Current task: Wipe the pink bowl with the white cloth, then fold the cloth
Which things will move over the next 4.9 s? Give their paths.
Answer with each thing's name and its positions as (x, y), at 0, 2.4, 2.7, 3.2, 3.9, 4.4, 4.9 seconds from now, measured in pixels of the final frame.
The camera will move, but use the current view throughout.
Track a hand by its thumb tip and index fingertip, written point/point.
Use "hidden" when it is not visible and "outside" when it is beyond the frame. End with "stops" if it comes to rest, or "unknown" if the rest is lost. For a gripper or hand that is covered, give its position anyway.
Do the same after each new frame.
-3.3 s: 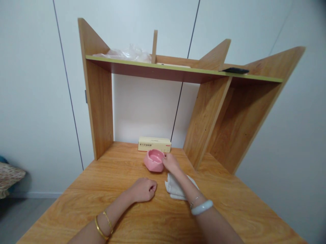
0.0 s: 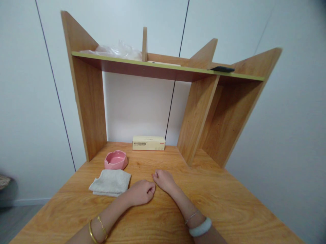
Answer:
pink bowl: (116, 161) (142, 169) (143, 168) (145, 165) (146, 167) (144, 166) (144, 165)
white cloth: (111, 183) (157, 171) (156, 170) (157, 169) (156, 169) (156, 172) (156, 172)
left hand: (149, 193)/(151, 198) (139, 164)/(139, 162) (139, 167)/(140, 158) (142, 171)/(140, 152) (144, 177)/(142, 158) (145, 175)/(140, 158) (147, 175)/(141, 157)
right hand: (154, 176)/(155, 179) (155, 168)/(153, 168) (156, 169)/(152, 169) (158, 165)/(153, 159) (159, 164)/(153, 156) (158, 166)/(151, 157) (157, 166)/(150, 157)

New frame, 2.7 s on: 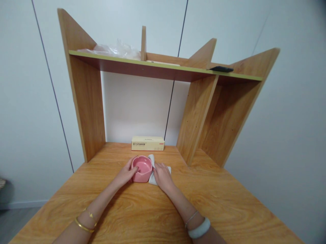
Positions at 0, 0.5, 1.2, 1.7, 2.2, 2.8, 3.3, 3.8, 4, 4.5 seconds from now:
white cloth: (155, 171) (156, 170) (156, 169) (155, 172) (156, 172) (158, 176) (156, 176) stops
left hand: (138, 167)/(139, 159) (141, 172)/(139, 153) (143, 178)/(141, 159) (144, 176)/(139, 158) (146, 176)/(140, 158) (144, 170)/(140, 158) (141, 178)/(138, 155) (143, 171)/(139, 159) (141, 170)/(137, 160) (142, 173)/(135, 164)
right hand: (155, 169)/(151, 169) (157, 166)/(152, 160) (158, 165)/(152, 157) (157, 166)/(151, 157) (156, 167)/(149, 158) (160, 165)/(154, 158) (157, 166)/(152, 156) (156, 167)/(150, 162) (156, 167)/(150, 158) (157, 167)/(151, 159)

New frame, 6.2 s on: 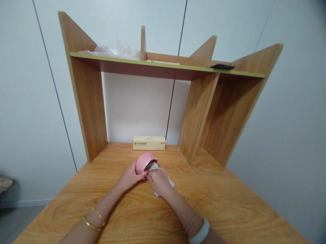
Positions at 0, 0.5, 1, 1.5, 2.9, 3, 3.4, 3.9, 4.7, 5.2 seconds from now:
left hand: (148, 173)/(142, 164) (148, 172)/(143, 163) (143, 165)/(139, 160) (145, 167)/(140, 160) (151, 174)/(144, 167) (151, 175)/(145, 168) (149, 176)/(144, 167) (151, 177)/(144, 168) (153, 178)/(145, 168) (149, 171)/(139, 152)
right hand: (149, 176)/(148, 180) (151, 172)/(148, 171) (154, 166)/(149, 161) (152, 169)/(147, 165) (153, 169)/(164, 159) (153, 169)/(165, 157) (160, 168)/(164, 151) (158, 166)/(161, 150) (159, 168)/(165, 152) (159, 165)/(164, 153)

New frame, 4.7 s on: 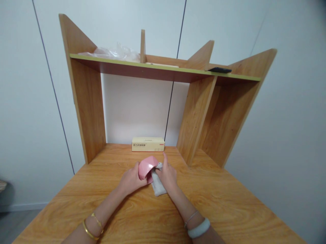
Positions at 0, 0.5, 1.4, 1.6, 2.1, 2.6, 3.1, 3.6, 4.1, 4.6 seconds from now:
white cloth: (158, 182) (156, 181) (154, 184) (154, 185) (155, 184) (155, 185) (154, 186) (154, 186) (153, 187) (150, 187)
left hand: (152, 179)/(144, 169) (148, 172)/(138, 153) (147, 176)/(141, 167) (147, 176)/(141, 167) (147, 179)/(143, 167) (149, 174)/(142, 157) (147, 176)/(143, 164) (147, 176)/(143, 163) (147, 171)/(142, 160) (147, 172)/(143, 161)

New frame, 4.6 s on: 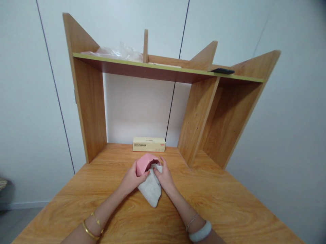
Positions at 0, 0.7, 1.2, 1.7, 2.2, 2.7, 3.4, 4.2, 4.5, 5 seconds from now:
pink bowl: (147, 164) (148, 165) (147, 164) (149, 166) (152, 160) (147, 164) (150, 165) (144, 164) (140, 164) (139, 162)
white cloth: (151, 187) (152, 188) (151, 187) (153, 189) (152, 186) (152, 188) (154, 190) (151, 187) (149, 193) (149, 193)
left hand: (148, 172)/(144, 161) (151, 175)/(143, 157) (150, 172)/(145, 165) (151, 175)/(145, 166) (149, 168)/(142, 155) (148, 173)/(142, 160) (150, 172)/(142, 157) (145, 166)/(142, 165) (135, 160)/(136, 171) (133, 159)/(132, 171)
right hand: (155, 168)/(160, 156) (159, 168)/(163, 154) (156, 167)/(161, 155) (157, 169)/(162, 156) (158, 165)/(161, 156) (156, 167)/(162, 156) (159, 167)/(165, 153) (158, 164)/(164, 153) (163, 170)/(161, 165) (155, 166)/(154, 162)

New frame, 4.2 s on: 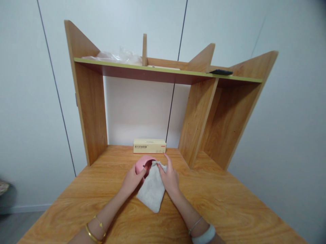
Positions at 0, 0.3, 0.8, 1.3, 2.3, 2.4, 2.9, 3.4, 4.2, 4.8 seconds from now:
pink bowl: (145, 165) (141, 166) (141, 164) (152, 165) (181, 166) stops
white cloth: (152, 189) (150, 195) (150, 195) (150, 195) (150, 195) (150, 195) (150, 195) (145, 180) (142, 177) (157, 201)
left hand: (146, 168)/(143, 167) (137, 162)/(137, 173) (134, 161)/(134, 173) (149, 170)/(145, 164) (140, 165)/(143, 165) (141, 167)/(144, 168) (140, 181)/(141, 181) (136, 171)/(135, 171) (122, 169)/(120, 167) (134, 179)/(138, 176)
right hand: (159, 166)/(165, 155) (164, 172)/(162, 166) (157, 167)/(155, 163) (158, 165)/(158, 157) (190, 162)/(191, 162) (187, 160)/(187, 156) (156, 177)/(149, 175) (163, 167)/(159, 166) (168, 172)/(165, 171) (195, 200)/(188, 201)

